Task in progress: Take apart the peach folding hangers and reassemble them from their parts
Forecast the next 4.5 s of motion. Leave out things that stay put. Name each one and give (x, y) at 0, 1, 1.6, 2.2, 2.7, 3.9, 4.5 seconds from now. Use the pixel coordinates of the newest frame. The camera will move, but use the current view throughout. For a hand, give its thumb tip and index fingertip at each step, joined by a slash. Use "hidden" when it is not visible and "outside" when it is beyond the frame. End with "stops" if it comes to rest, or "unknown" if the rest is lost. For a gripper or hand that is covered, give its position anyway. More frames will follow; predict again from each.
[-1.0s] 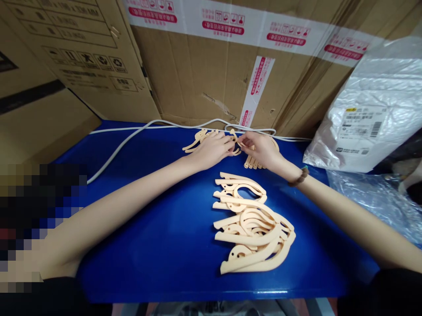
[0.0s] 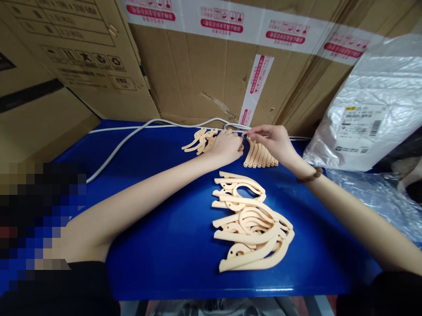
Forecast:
left hand: (240, 148)/(238, 148) (229, 151)/(230, 150) (231, 151)/(230, 152) (232, 149)/(231, 150) (232, 151)/(230, 149) (231, 148)/(232, 149) (237, 165)/(236, 172)
right hand: (250, 135)/(247, 134) (243, 152)/(237, 154) (246, 147)/(239, 148) (245, 153)/(234, 139) (244, 155)/(237, 140) (243, 151)/(240, 145) (239, 199)/(241, 197)

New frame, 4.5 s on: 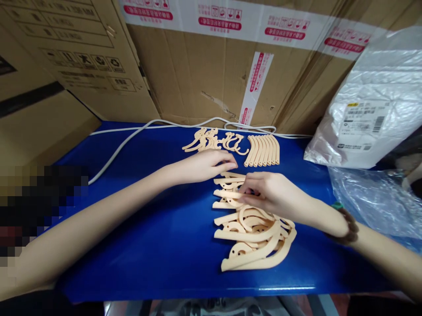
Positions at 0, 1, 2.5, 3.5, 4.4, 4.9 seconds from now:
peach folding hanger: (255, 219) (294, 143) (222, 136) (210, 135) (205, 149) (204, 149)
left hand: (238, 164)/(236, 171) (216, 130)/(209, 131) (236, 137)/(235, 140) (232, 131)/(223, 137) (226, 127)/(225, 142) (230, 124)/(224, 142)
right hand: (240, 198)/(243, 196) (265, 101)/(260, 111) (251, 127)/(246, 124) (246, 127)/(240, 131) (256, 140)/(258, 133) (256, 142)/(256, 136)

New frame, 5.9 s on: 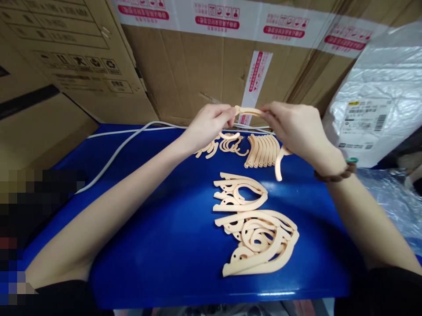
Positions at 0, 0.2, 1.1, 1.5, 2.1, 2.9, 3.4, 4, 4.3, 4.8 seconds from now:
peach folding hanger: (254, 114) (274, 147) (258, 103) (249, 117) hidden hidden hidden hidden hidden hidden
peach folding hanger: (241, 192) (241, 192) (241, 192) (241, 192) (241, 192) (241, 192) (241, 192) (243, 186) (257, 154) (268, 151)
peach hanger hook: hidden (239, 110) (231, 144) (231, 144) (231, 144) (231, 144) (231, 144) hidden hidden hidden
left hand: (237, 109)/(230, 127) (235, 114)/(234, 126) (237, 105)/(245, 116) (243, 116)/(246, 126) (215, 129)/(209, 134) (221, 195)/(228, 174) (224, 192)/(229, 177) (231, 162)/(233, 154) (232, 127)/(234, 130) (230, 119)/(226, 124)
right hand: (261, 116)/(260, 115) (257, 121)/(254, 129) (278, 103)/(278, 98) (259, 120)/(257, 121) (266, 134)/(264, 135) (263, 159)/(257, 158) (261, 160)/(253, 157) (240, 171)/(239, 169) (255, 129)/(252, 131) (252, 132)/(253, 141)

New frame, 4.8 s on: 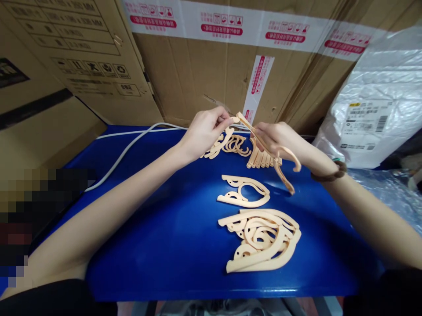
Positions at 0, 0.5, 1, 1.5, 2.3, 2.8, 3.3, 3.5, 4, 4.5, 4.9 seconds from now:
peach folding hanger: (270, 151) (289, 152) (245, 110) (235, 128) (225, 132) (224, 136) (231, 143) (244, 143) (257, 142) (259, 132) (288, 147)
peach hanger end piece: (228, 127) (213, 143) hidden hidden hidden hidden hidden hidden hidden hidden hidden
left hand: (233, 121)/(230, 125) (213, 131)/(205, 133) (244, 128)/(247, 128) (240, 135)/(256, 132) (230, 138)/(232, 133) (232, 122)/(234, 133) (244, 124)/(234, 136) (241, 124)/(235, 137) (238, 118)/(234, 135) (241, 115)/(235, 132) (240, 126)/(237, 135)
right hand: (254, 133)/(255, 141) (267, 120)/(263, 130) (286, 107)/(282, 101) (266, 126)/(259, 118) (272, 133)/(272, 134) (265, 139)/(266, 138) (254, 134)/(257, 142) (243, 135)/(245, 152) (263, 125)/(257, 129) (257, 131)/(255, 129) (270, 122)/(266, 135)

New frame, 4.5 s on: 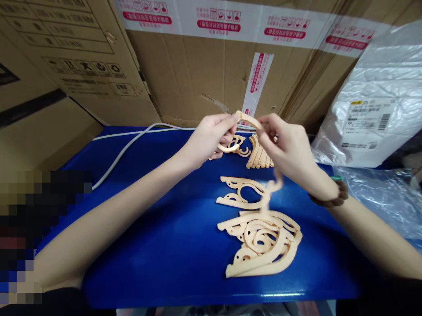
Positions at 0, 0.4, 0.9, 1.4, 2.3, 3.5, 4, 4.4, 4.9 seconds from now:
peach folding hanger: (258, 132) (288, 148) (307, 152) (256, 114) hidden hidden hidden hidden hidden
peach folding hanger: (244, 193) (244, 193) (244, 193) (244, 193) (244, 193) (244, 193) (241, 188) (261, 146) (293, 160)
peach hanger hook: hidden (243, 121) (233, 148) (231, 152) stops
peach hanger end piece: hidden hidden hidden hidden hidden hidden hidden (220, 126) (211, 138)
left hand: (239, 114)/(234, 132) (239, 126)/(236, 136) (233, 143)/(228, 144) (249, 114)/(245, 129) (213, 138)/(207, 140) (217, 152)/(215, 137) (218, 132)/(213, 119) (235, 115)/(234, 129) (216, 122)/(212, 133)
right hand: (257, 131)/(254, 129) (270, 121)/(266, 135) (287, 105)/(273, 111) (275, 118)/(271, 117) (275, 149)/(273, 151) (262, 183)/(257, 180) (234, 171)/(237, 172) (256, 124)/(249, 123) (263, 126)/(253, 134)

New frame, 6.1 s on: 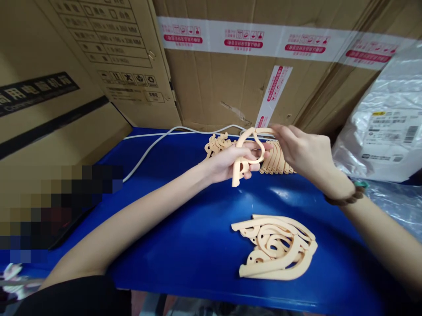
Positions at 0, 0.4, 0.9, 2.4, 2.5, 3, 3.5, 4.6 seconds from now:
peach folding hanger: (251, 142) (247, 150) (256, 159) (245, 172) (245, 172) (245, 171) (251, 174) (256, 170)
curved peach hanger arm: hidden hidden (294, 141) (295, 156) stops
left hand: (258, 160)/(270, 149) (249, 168)/(262, 161) (263, 161)/(257, 166) (268, 161)/(249, 158) (268, 162)/(250, 159) (267, 162)/(249, 158) (279, 165)/(265, 169) (286, 160)/(274, 160)
right hand: (279, 136)/(273, 127) (274, 145)/(271, 145) (290, 136)/(293, 137) (291, 144)/(293, 142) (289, 146)/(290, 144) (287, 151)/(287, 145) stops

